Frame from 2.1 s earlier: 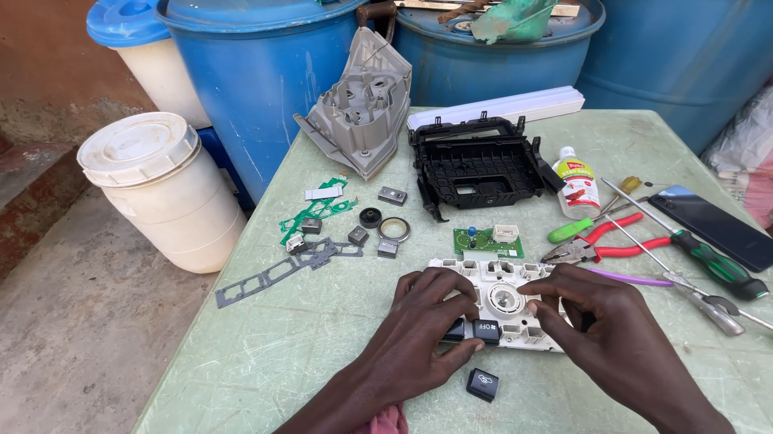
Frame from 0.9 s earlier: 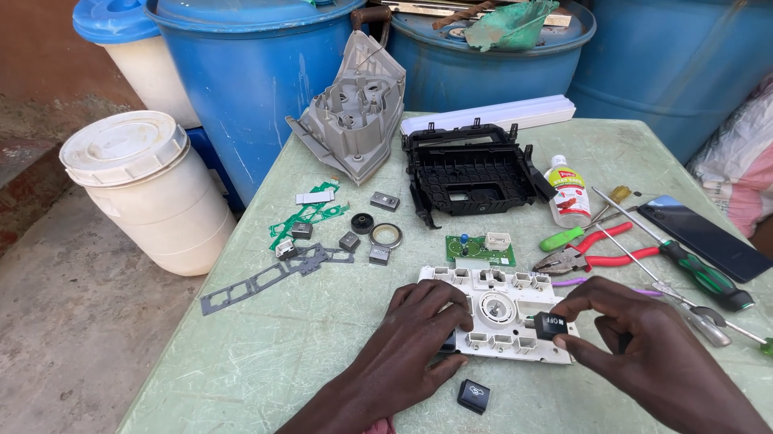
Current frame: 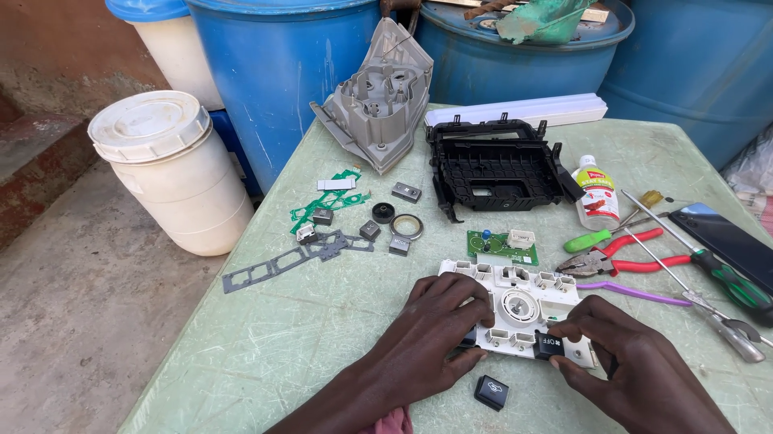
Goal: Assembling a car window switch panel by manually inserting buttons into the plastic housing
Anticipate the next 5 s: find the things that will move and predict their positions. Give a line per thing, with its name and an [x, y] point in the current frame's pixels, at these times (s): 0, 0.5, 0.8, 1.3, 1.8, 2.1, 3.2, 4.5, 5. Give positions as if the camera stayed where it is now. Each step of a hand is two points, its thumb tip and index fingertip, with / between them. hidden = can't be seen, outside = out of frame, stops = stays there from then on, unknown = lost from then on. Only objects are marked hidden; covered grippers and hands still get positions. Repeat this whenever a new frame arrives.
black AUTO button: hidden hidden hidden [656, 346] [593, 311] [587, 303] [526, 330] [513, 340] [525, 335]
left hand: [484, 360]/[490, 328] [482, 359]/[489, 330] [482, 360]/[490, 329] [478, 358]/[490, 328] [491, 357]/[494, 324] [497, 349]/[504, 311] [503, 348]/[517, 306] [504, 339]/[512, 322] [490, 354]/[496, 327]
right hand: [556, 366]/[543, 338] [557, 365]/[541, 339] [556, 364]/[541, 334] [586, 323]/[579, 308] [602, 321]/[586, 287] [604, 319]/[563, 280] [533, 347]/[517, 313] [523, 358]/[517, 329] [525, 351]/[514, 319]

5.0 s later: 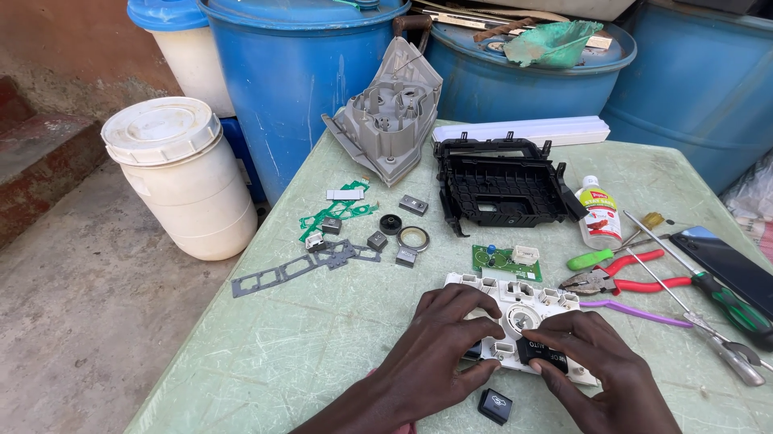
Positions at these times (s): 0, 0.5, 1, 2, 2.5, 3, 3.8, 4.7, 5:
black button with car symbol: [495, 406] [495, 406] [495, 406] [495, 406] [495, 406] [494, 405] [501, 348] stops
right hand: [532, 367]/[521, 334] [536, 366]/[524, 334] [533, 371]/[522, 338] [575, 365]/[532, 354] [586, 364]/[549, 357] [500, 419]/[501, 395] [505, 364]/[501, 335] [577, 340]/[568, 310] [597, 332]/[586, 307]

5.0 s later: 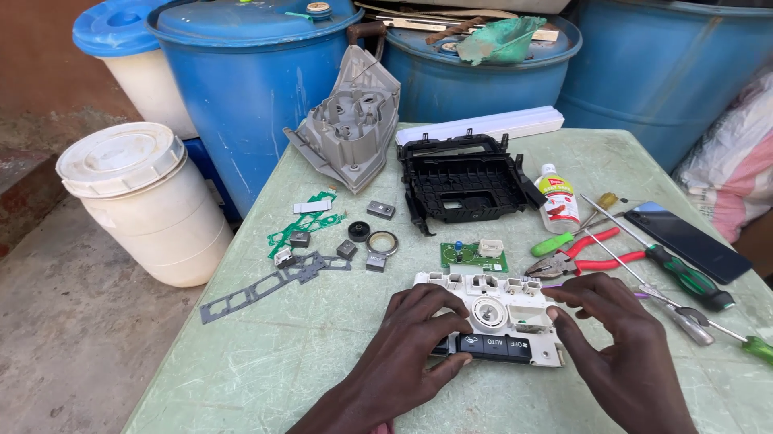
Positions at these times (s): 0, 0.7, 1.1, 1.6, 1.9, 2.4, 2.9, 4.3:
white plastic switch panel housing: [488, 317] [499, 314] [500, 320] [494, 316] [496, 315] [496, 313] [495, 307] [503, 278]
left hand: [471, 360]/[473, 336] [496, 359]/[500, 340] [481, 392]/[511, 355] [482, 405]/[500, 342] [476, 410]/[488, 365] [431, 298]/[435, 261] [498, 328]/[491, 292] [471, 281]/[478, 281]
right hand: [555, 314]/[543, 292] [561, 305]/[545, 287] [563, 301]/[545, 283] [566, 305]/[545, 284] [568, 305]/[546, 280] [550, 315]/[540, 304] [555, 333]/[546, 327] unknown

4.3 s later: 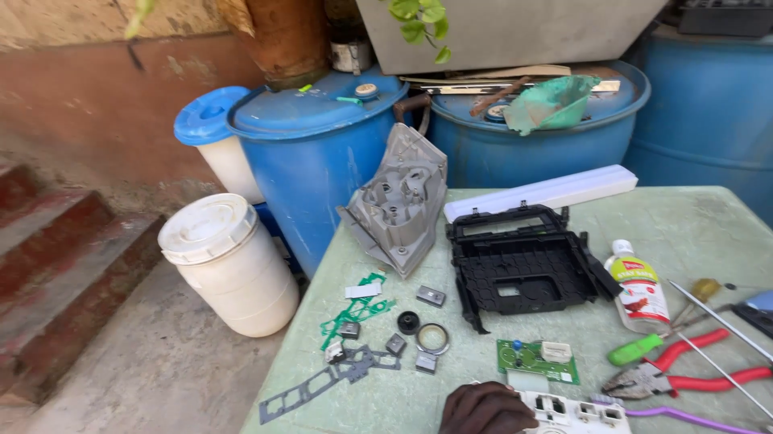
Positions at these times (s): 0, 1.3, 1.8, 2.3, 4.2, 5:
white plastic switch panel housing: [565, 422] outside outside outside outside [521, 423]
green circuit board with ribbon cable: [537, 359] [537, 359] [537, 359] [534, 372] outside hidden
left hand: [526, 422]/[536, 419] [475, 431]/[461, 421] [450, 402]/[436, 408] outside [524, 378]/[530, 342] outside/[466, 372]

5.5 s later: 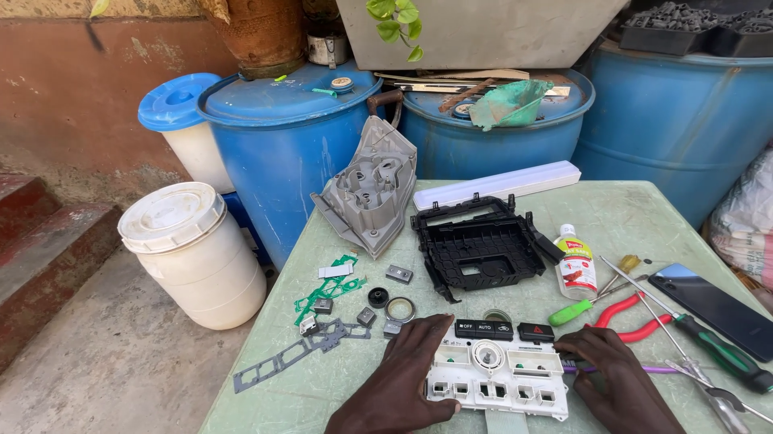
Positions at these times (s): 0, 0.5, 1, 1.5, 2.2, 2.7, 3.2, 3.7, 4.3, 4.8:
left hand: [459, 408]/[452, 315] [489, 372]/[484, 323] [490, 380]/[481, 323] [491, 382]/[477, 322] [407, 321]/[418, 288] [454, 357]/[457, 302] [467, 369]/[456, 306] [362, 298]/[359, 269] [341, 302]/[342, 277] [329, 302]/[329, 276]
right hand: [580, 378]/[552, 347] [583, 366]/[543, 331] [579, 371]/[538, 334] [576, 370]/[539, 330] [587, 354]/[561, 316] [590, 367]/[542, 326] [587, 369]/[539, 326] [611, 339]/[631, 288] [588, 323]/[598, 287] [598, 329]/[592, 285]

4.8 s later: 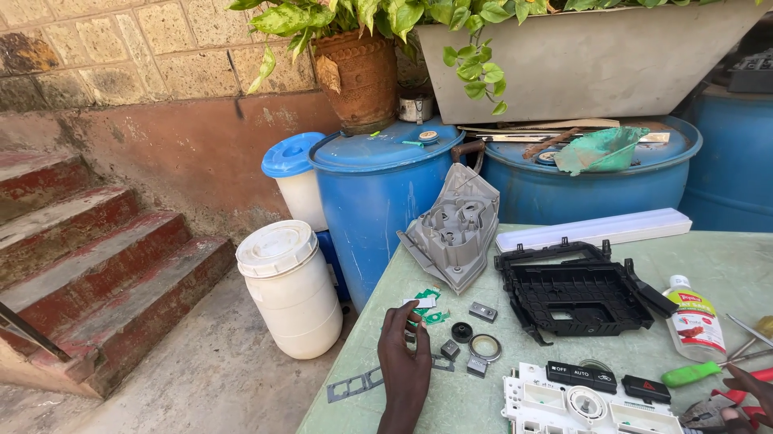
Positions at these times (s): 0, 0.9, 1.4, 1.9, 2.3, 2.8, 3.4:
small grey button: [449, 350] [451, 336] [456, 321] [452, 399] outside outside outside
left hand: [421, 324]/[422, 300] [453, 345]/[454, 319] [449, 314]/[464, 316] [464, 399]/[471, 387] outside outside outside
right hand: [735, 414]/[721, 356] [721, 395]/[731, 354] outside outside outside outside outside

